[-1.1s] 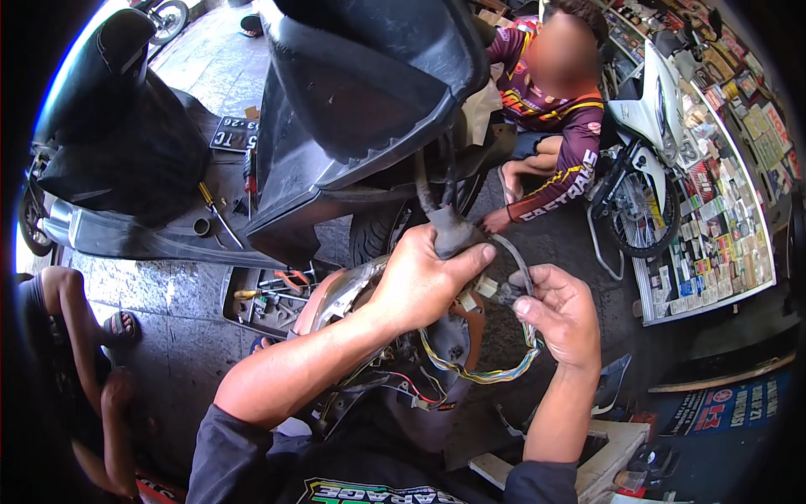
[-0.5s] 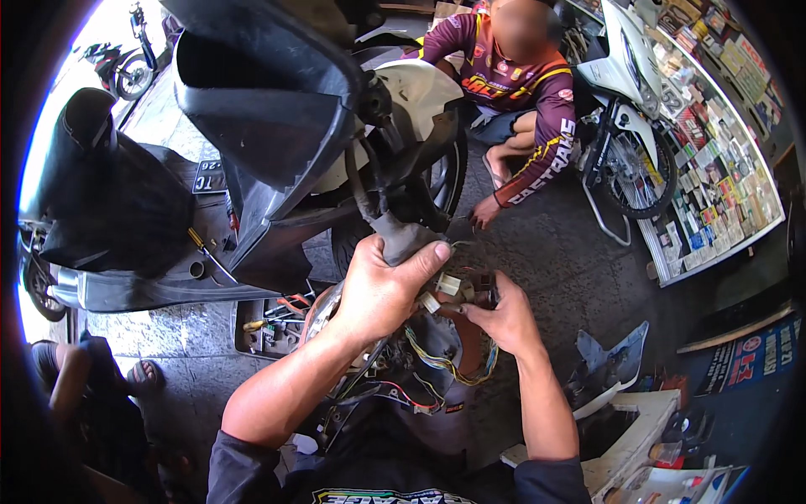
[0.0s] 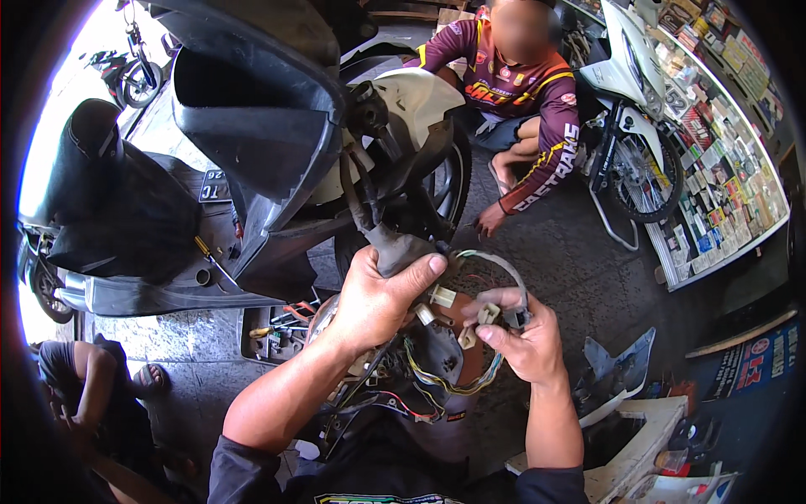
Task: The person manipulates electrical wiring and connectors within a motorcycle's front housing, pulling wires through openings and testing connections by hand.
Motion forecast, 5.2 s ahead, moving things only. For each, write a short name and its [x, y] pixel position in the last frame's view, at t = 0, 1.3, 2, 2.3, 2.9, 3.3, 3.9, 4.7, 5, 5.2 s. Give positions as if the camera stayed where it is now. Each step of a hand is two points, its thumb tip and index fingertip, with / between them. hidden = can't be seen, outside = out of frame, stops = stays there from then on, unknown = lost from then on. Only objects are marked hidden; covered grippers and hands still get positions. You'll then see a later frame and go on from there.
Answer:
wiring harness with grey rubber boot: [401, 251] [407, 251] [407, 252] [409, 256] [411, 258] [415, 267] [402, 268] [401, 270] [409, 263] [409, 263]
black connector on grey cable: [514, 318] [488, 319] [467, 313] [465, 309] [451, 303] [486, 289] [517, 249] stops
small cream connector with coloured wires: [467, 338] [450, 349] [443, 341] [444, 343] [437, 338] [445, 337] [433, 320] [450, 351] [465, 345] [465, 331]
left hand: [443, 257]/[437, 266] [445, 269]/[443, 263] [445, 264]/[446, 269] [448, 267]/[450, 267] [442, 266]/[442, 270] [434, 286]/[429, 313] [420, 289]/[420, 319] [422, 294]/[413, 318] [434, 289]/[426, 311] [432, 287]/[431, 303]
right hand: [478, 328]/[479, 300] [465, 327]/[465, 299] [469, 321]/[465, 301] [466, 318]/[464, 299] [452, 313]/[455, 298] [467, 326]/[455, 292] [467, 333]/[440, 322] [460, 349]/[441, 331] [470, 345]/[456, 332] [466, 331]/[462, 316]

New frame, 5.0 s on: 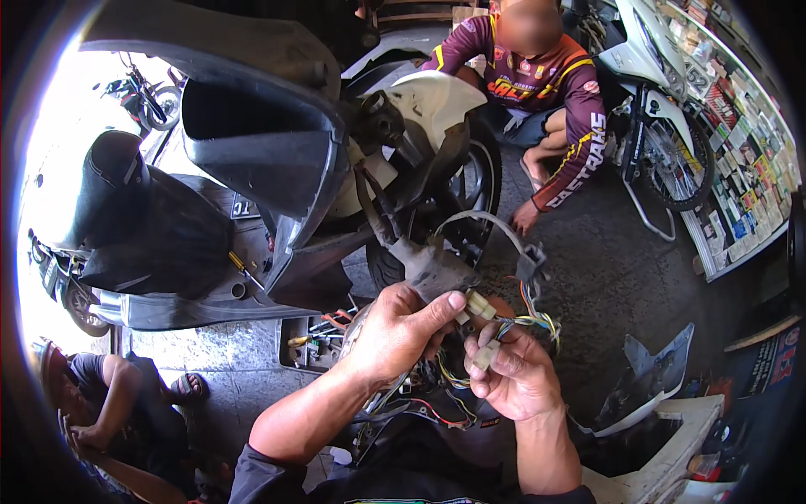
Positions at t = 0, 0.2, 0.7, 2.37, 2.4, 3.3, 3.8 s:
small cream connector with coloured wires: [486, 355] [484, 340] [475, 326] [456, 320] [457, 320] [457, 314] [460, 326]
left hand: [460, 296]/[454, 318] [458, 295]/[459, 310] [452, 291]/[458, 300] [441, 297]/[444, 288] [439, 296]/[443, 288] [428, 296]/[437, 306] [408, 236]/[436, 240]
right hand: [498, 352]/[484, 338] [495, 338]/[490, 322] [476, 336]/[487, 304] [464, 323]/[454, 319] [464, 322]/[452, 321] [462, 325]/[465, 326] [467, 336]/[470, 350]

